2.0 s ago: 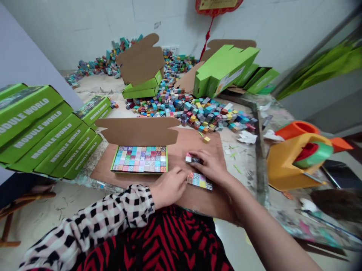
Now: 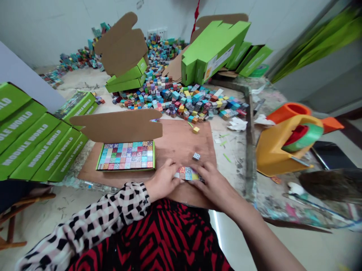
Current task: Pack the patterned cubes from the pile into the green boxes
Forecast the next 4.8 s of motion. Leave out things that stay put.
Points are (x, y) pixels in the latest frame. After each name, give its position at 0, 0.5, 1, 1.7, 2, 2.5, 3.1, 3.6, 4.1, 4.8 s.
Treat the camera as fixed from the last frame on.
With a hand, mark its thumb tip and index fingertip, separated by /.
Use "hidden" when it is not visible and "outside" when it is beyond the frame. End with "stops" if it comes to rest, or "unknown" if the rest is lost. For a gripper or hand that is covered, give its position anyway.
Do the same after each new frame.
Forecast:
blue and white patterned cube: (196, 157) (196, 157) (196, 157) (196, 157) (196, 157) (196, 157) (196, 157) (196, 157) (195, 158) (207, 180)
yellow cube: (196, 129) (196, 129) (197, 131) (199, 153) (199, 153) (199, 153) (199, 153) (199, 153) (197, 153) (205, 174)
left hand: (181, 180)/(185, 170) (180, 180)/(184, 166) (179, 179)/(183, 166) (173, 188)/(175, 179) (147, 200)/(139, 200) (143, 192)/(139, 196) (140, 194)/(135, 199) (136, 190)/(132, 198) (137, 189)/(132, 197) (161, 190)/(166, 186)
right hand: (193, 179)/(187, 166) (201, 181)/(192, 168) (197, 133)/(195, 130) (203, 150)/(194, 146) (131, 211)/(118, 210) unknown

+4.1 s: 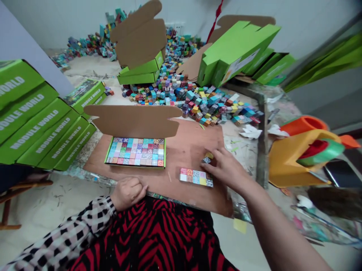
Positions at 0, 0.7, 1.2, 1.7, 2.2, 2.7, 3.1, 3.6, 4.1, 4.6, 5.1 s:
flat slab of patterned cubes: (196, 178) (200, 179) (205, 171) (207, 167) (203, 163) stops
blue and white patterned cube: (206, 160) (218, 185) (216, 179) (214, 173) stops
yellow cube: (209, 156) (217, 178) (215, 174) (214, 170) (212, 166) stops
green and yellow cube cluster: hidden hidden hidden hidden hidden hidden hidden (205, 101) (216, 142) (214, 144) (211, 145)
blue and maroon cube pair: hidden hidden hidden hidden hidden hidden hidden (202, 137) (202, 137) (203, 136) (201, 145)
blue and grey cube cluster: hidden hidden hidden hidden hidden (202, 111) (193, 129) stops
left hand: (145, 186)/(139, 193) (174, 190)/(177, 187) (191, 173)/(196, 162) (187, 177)/(194, 157) (176, 185)/(190, 174) (164, 189)/(176, 183) (153, 186)/(164, 181) (150, 183)/(160, 177) stops
right hand: (204, 161)/(203, 151) (218, 186)/(208, 169) (212, 175)/(204, 166) (211, 162)/(206, 149) (201, 113)/(213, 92) (198, 116)/(200, 100) (191, 134)/(187, 125) (201, 105)/(203, 98) (219, 145)/(209, 137) (203, 139)/(200, 131) (202, 147)/(202, 139)

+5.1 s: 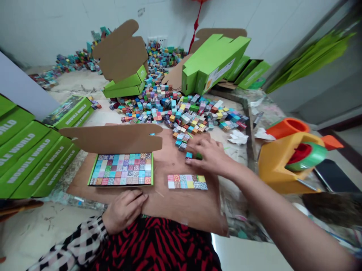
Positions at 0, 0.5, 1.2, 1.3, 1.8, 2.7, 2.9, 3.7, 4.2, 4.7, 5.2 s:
green and yellow cube cluster: (199, 156) (200, 159) (197, 161) (198, 161) (198, 162) (198, 164) (195, 164) (179, 168) stops
blue and maroon cube pair: (189, 156) (189, 157) (189, 161) (189, 160) (188, 160) (189, 163) (187, 163) (170, 170) stops
right hand: (190, 158)/(189, 149) (199, 164)/(193, 155) (190, 166)/(186, 153) (189, 165)/(190, 153) (184, 159)/(189, 155) (194, 168)/(186, 157) (189, 167)/(184, 158) (176, 178)/(172, 161) (174, 182)/(169, 159) (180, 149)/(178, 137) (185, 152)/(186, 141)

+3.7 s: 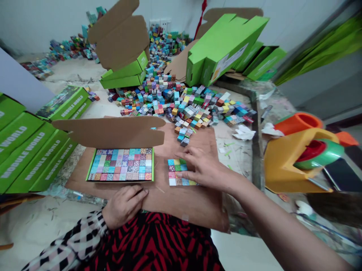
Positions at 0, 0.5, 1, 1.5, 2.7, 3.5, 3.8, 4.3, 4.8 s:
dark blue patterned cube pair: hidden hidden hidden (195, 143) (201, 151) hidden hidden hidden hidden
right hand: (177, 175)/(173, 157) (175, 179)/(170, 155) (182, 144)/(180, 132) (187, 148)/(188, 136) (193, 153)/(195, 147) (180, 141)/(187, 131) (180, 146)/(182, 133) (180, 149)/(180, 132) (181, 147)/(177, 133)

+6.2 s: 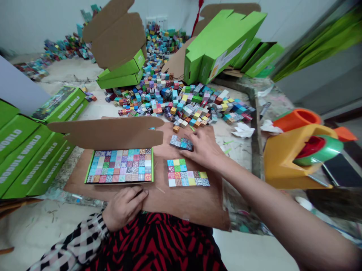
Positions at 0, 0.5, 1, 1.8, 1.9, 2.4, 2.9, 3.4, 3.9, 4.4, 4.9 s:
flat slab of patterned cubes: (188, 177) (188, 177) (188, 177) (190, 173) (190, 173) (197, 174) (199, 175) (190, 173) (191, 176) stops
blue and grey cube cluster: (180, 143) (184, 147) (196, 153) (192, 163) (191, 164) (201, 164) (196, 164) (190, 164) (192, 168) stops
dark blue patterned cube pair: (189, 146) hidden hidden hidden hidden (210, 165) (209, 158) stops
left hand: (139, 200)/(147, 192) (139, 200)/(148, 192) (139, 200)/(148, 192) (179, 188)/(182, 170) (179, 187)/(181, 170) (196, 189)/(197, 160) (200, 187)/(203, 164) (181, 186)/(181, 159) (179, 189)/(183, 161) (179, 191)/(185, 160) (176, 188)/(184, 162)
right hand: (181, 150)/(184, 137) (183, 153)/(181, 141) (196, 158)/(192, 150) (198, 165)/(191, 159) (198, 166)/(191, 159) (213, 170)/(200, 158) (214, 163)/(203, 152) (201, 188)/(188, 158) (202, 195)/(190, 161) (202, 196)/(191, 159) (203, 193)/(191, 163)

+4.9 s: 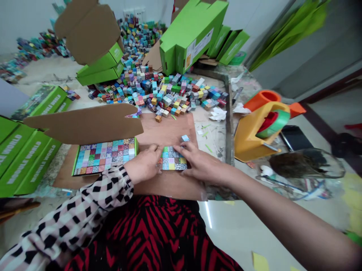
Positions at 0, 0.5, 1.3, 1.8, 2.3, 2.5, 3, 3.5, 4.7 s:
flat slab of patterned cubes: (172, 159) (170, 158) (168, 158) (168, 158) (168, 158) (168, 158) (163, 160) (167, 141) (181, 143)
open green box filled with cubes: (105, 156) (105, 156) (105, 156) (105, 156) (105, 156) (105, 156) (105, 156) (105, 156) (119, 146)
dark blue patterned cube pair: (185, 139) (185, 139) (168, 134) (156, 133) stops
small bunch of brown and grey cubes: hidden hidden (158, 114) (157, 115) (160, 121) stops
left hand: (160, 170)/(165, 146) (166, 169)/(168, 146) (159, 187)/(167, 176) (132, 193)/(139, 189) (125, 186)/(130, 184) (124, 186)/(130, 184) (122, 188)/(128, 187) (59, 168)/(65, 168) (89, 141)/(81, 132)
right hand: (182, 171)/(171, 147) (173, 168)/(170, 150) (170, 137)/(167, 136) (154, 118)/(160, 108) (158, 125)/(162, 117) (163, 127)/(167, 116) (160, 169)/(157, 148) (158, 150)/(158, 138) (148, 139)/(147, 141)

